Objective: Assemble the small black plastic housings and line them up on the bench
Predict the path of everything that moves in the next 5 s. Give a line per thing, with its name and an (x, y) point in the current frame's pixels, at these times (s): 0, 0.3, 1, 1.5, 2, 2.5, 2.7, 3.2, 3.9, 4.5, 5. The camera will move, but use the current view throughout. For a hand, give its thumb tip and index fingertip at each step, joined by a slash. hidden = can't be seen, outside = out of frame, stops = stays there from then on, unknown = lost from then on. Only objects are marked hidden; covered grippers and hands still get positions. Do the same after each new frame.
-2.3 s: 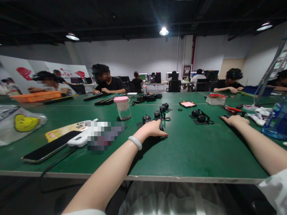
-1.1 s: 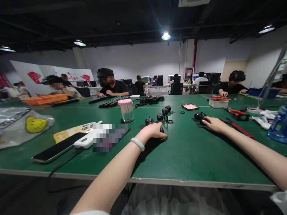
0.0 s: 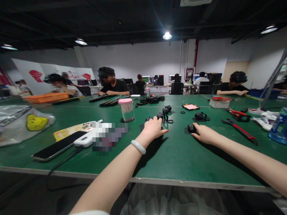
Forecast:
small black plastic housing: (191, 128) (183, 134) (180, 141) (182, 139) (182, 141) (182, 142) (182, 141) stops
left hand: (169, 131)/(160, 123) (175, 132)/(171, 121) (180, 147)/(182, 130) (179, 148)/(179, 136) (180, 148)/(179, 139) (181, 147)/(181, 138) (181, 147)/(181, 136) (184, 148)/(183, 132) (186, 151)/(182, 136) stops
right hand: (193, 134)/(193, 127) (185, 140)/(184, 128) (180, 150)/(179, 129) (188, 151)/(179, 132) (190, 152)/(180, 136) (189, 153)/(179, 136) (189, 153)/(179, 135) (187, 153)/(180, 136) (187, 147)/(184, 138) (186, 143)/(184, 138) (185, 138)/(182, 135)

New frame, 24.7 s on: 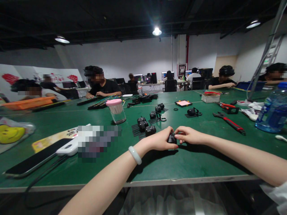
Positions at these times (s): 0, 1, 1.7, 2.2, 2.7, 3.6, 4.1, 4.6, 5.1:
right hand: (176, 137)/(175, 137) (178, 144)/(175, 136) (176, 139)/(175, 136) (179, 146)/(175, 135) (177, 145)/(175, 135) (176, 137)/(177, 140) (179, 146)/(175, 134) stops

